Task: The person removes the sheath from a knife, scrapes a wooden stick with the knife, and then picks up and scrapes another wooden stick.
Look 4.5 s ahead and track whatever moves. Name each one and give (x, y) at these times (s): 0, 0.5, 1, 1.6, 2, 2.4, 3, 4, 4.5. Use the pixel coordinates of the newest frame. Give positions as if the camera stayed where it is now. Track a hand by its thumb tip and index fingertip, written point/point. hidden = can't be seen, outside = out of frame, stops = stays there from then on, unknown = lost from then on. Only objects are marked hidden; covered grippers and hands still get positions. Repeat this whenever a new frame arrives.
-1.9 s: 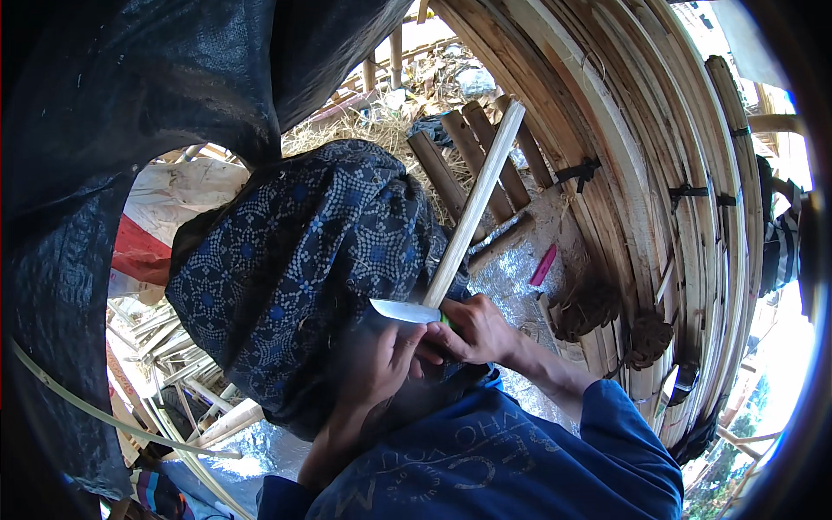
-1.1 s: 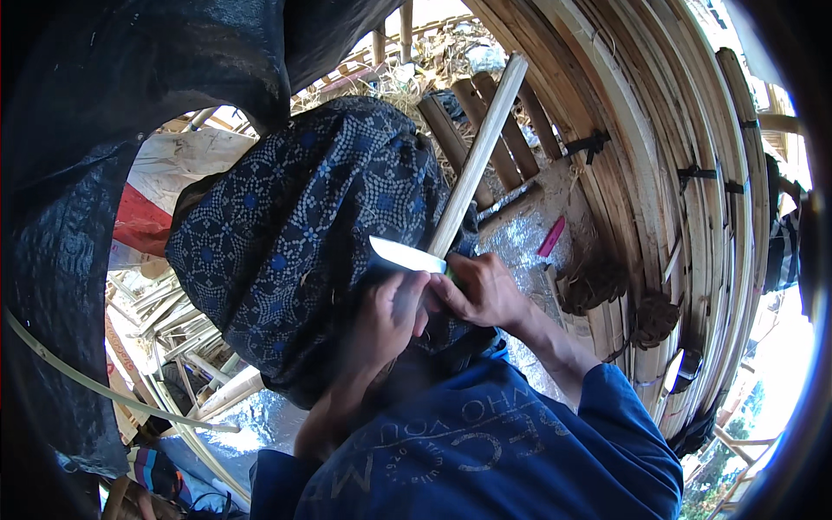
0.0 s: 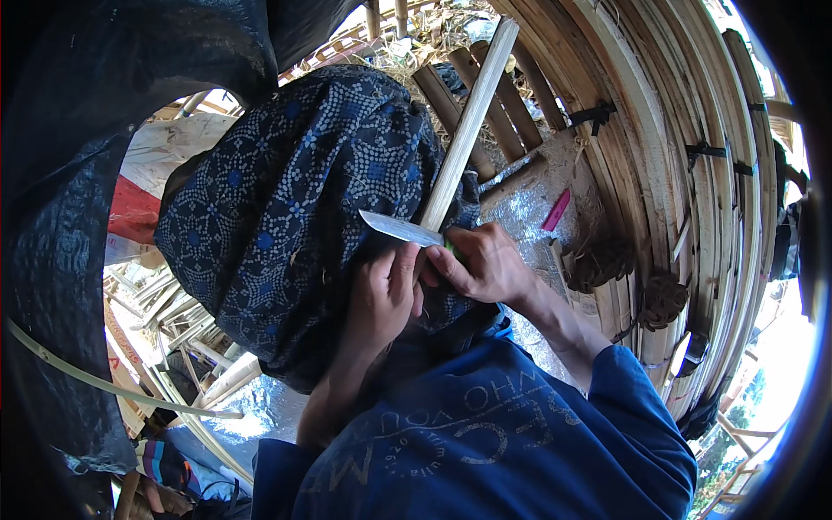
knife with green handle: (421, 235) (419, 232) (530, 105) (511, 41) (497, 76) (519, 61) (506, 46) (514, 36) (484, 88)
long flat wooden stick: (465, 134) (465, 131) (477, 152) (466, 158) (468, 156) (480, 152) (475, 161) stops
left hand: (415, 244)/(424, 265) (410, 240)/(427, 251) (423, 280)/(416, 253) (441, 271)/(412, 246) (442, 271)/(415, 248) (439, 271)/(417, 248) (434, 279)/(415, 250) (425, 277)/(422, 287) (426, 273)/(424, 285)
right hand: (431, 254)/(456, 266) (427, 252)/(458, 259) (547, 132)/(520, 142) (530, 46)/(534, 89) (506, 91)/(513, 110) (527, 70)/(525, 101) (521, 48)/(528, 87) (530, 43)/(531, 48) (506, 95)/(517, 119)

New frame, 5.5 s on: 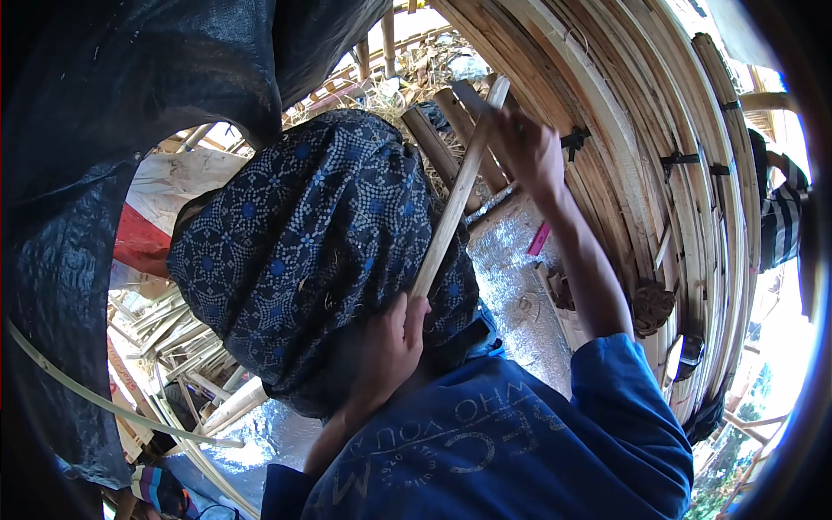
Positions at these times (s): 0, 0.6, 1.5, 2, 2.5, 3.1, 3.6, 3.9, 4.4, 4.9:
knife with green handle: (482, 109) (464, 147) (463, 169) (477, 99) (487, 107) (499, 116) (499, 97) (505, 124) (507, 123) (511, 141)
long flat wooden stick: (459, 195) (454, 197) (459, 192) (453, 203) (460, 211) (467, 214) (461, 207) (468, 213) (466, 206) hidden
left hand: (421, 301)/(420, 310) (421, 301)/(417, 311) (422, 299)/(419, 310) (419, 303)/(417, 314) (422, 310)/(417, 319) (424, 311)/(417, 321) (424, 307)/(420, 317) (426, 313)/(418, 327) (422, 311)/(420, 325) unknown
right hand: (494, 115)/(502, 137) (484, 154)/(497, 173) (484, 168)/(489, 187) (489, 103)/(495, 122) (501, 114)/(501, 133) (511, 126)/(508, 150) (517, 108)/(520, 126) (518, 138)/(523, 163) (520, 130)/(508, 156) (519, 150)/(523, 176)

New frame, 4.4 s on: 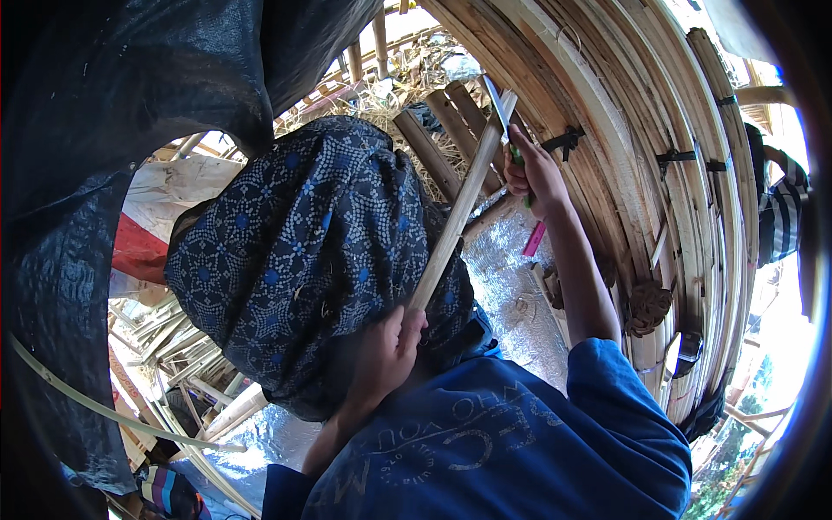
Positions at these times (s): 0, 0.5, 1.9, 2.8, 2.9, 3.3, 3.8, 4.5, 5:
knife with green handle: (503, 122) (507, 142) (444, 256) (460, 222) (481, 204) (525, 251) (507, 241) (425, 285) (426, 291)
long flat wooden stick: (463, 208) hidden (459, 200) (463, 199) (464, 199) (464, 201) (459, 202) (467, 191) (462, 196)
right hand: (516, 129)/(504, 156) (515, 151)/(520, 177) (457, 267)/(476, 267) (476, 241)/(482, 237) (495, 227)/(511, 229) (544, 268)/(569, 277) (516, 260)/(550, 270) (437, 305)/(459, 302) (434, 304)/(461, 302)

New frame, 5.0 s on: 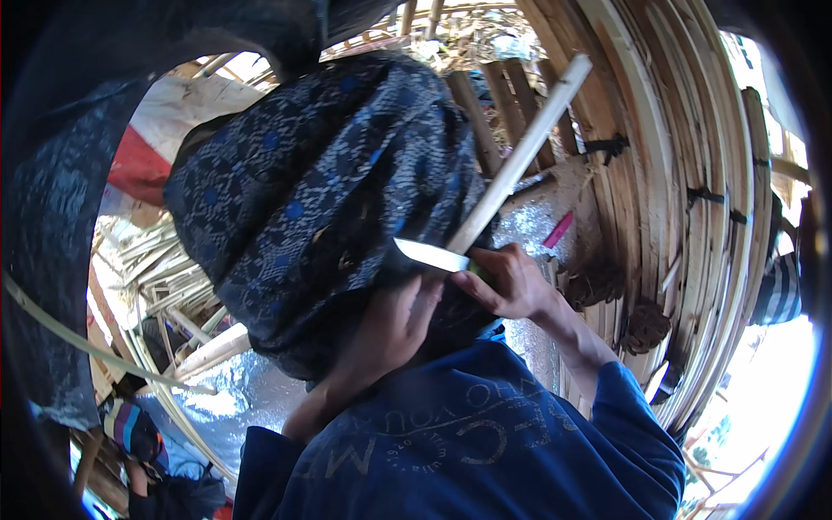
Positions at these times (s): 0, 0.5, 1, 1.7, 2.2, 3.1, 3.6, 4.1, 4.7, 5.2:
knife with green handle: (449, 261) (465, 110) (475, 6) outside outside (501, 30) (430, 89) (420, 78) (425, 77) (454, 46)
long flat wooden stick: (511, 172) (400, 138) (407, 119) (408, 111) (411, 118) (410, 125) (411, 130) (405, 120) stops
left hand: (440, 281)/(437, 292) (386, 185)/(398, 214) (388, 192)/(388, 209) (389, 187)/(387, 207) (390, 192)/(392, 210) (391, 192)/(397, 220) (394, 191)/(400, 219) (393, 188)/(395, 213) stops
right hand: (456, 277)/(481, 281) (469, 129)/(481, 144) (496, 22)/(488, 21) outside outside (511, 58)/(504, 49) (452, 107)/(465, 122) (429, 90)/(441, 103) (434, 97)/(447, 104) (475, 56)/(482, 74)

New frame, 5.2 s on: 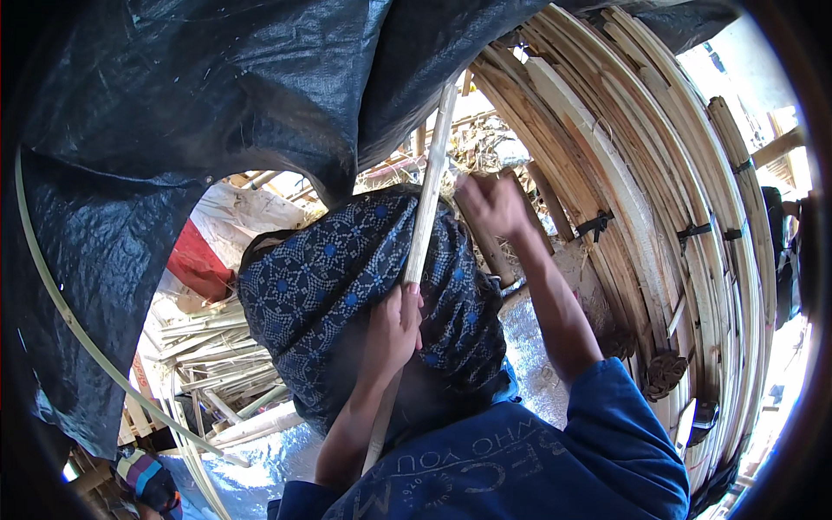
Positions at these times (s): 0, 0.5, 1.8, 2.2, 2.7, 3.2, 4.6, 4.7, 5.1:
knife with green handle: (454, 170) (432, 224) (434, 199) (430, 210) (442, 196) (421, 240) (420, 197) (416, 244) (434, 185)
right hand: (469, 177)/(478, 189) (443, 227)/(457, 231) (438, 206)/(462, 207) (438, 229)/(457, 222) (438, 219)/(468, 219) (431, 240)/(450, 230) (427, 218)/(462, 222) (429, 226)/(464, 229) (433, 203)/(453, 196)

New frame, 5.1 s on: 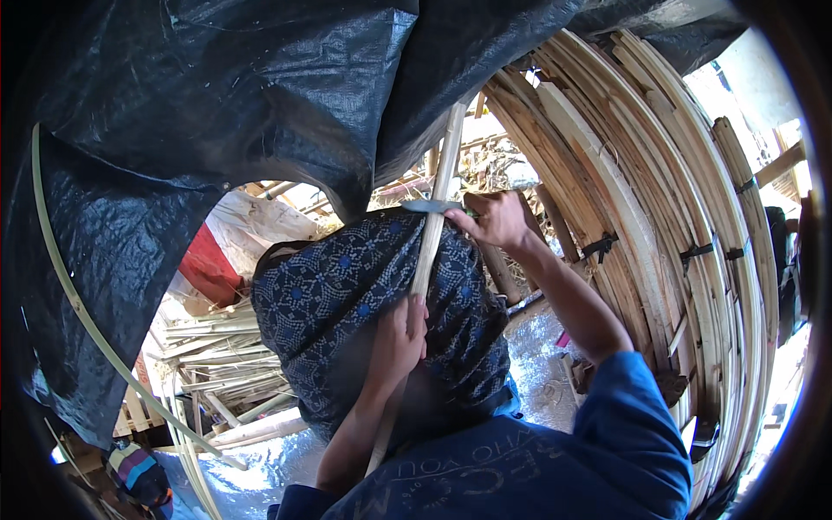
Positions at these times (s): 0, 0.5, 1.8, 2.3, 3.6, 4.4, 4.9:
knife with green handle: (445, 208) (435, 243) (448, 244) (456, 227) (444, 244) (452, 203) (468, 179)
long flat wooden stick: (426, 256) (425, 261) (428, 259) (446, 256) (436, 262) stops
left hand: (421, 300)/(424, 320) (418, 302)/(423, 323) (438, 301)/(418, 273) (435, 323)/(424, 290) (429, 317)/(416, 292) stops
right hand: (443, 224)/(462, 219) (440, 249)/(464, 248) (463, 254)/(470, 255) (459, 246)/(476, 253) (459, 237)/(444, 210) (460, 225)/(470, 223) (470, 200)/(492, 209)

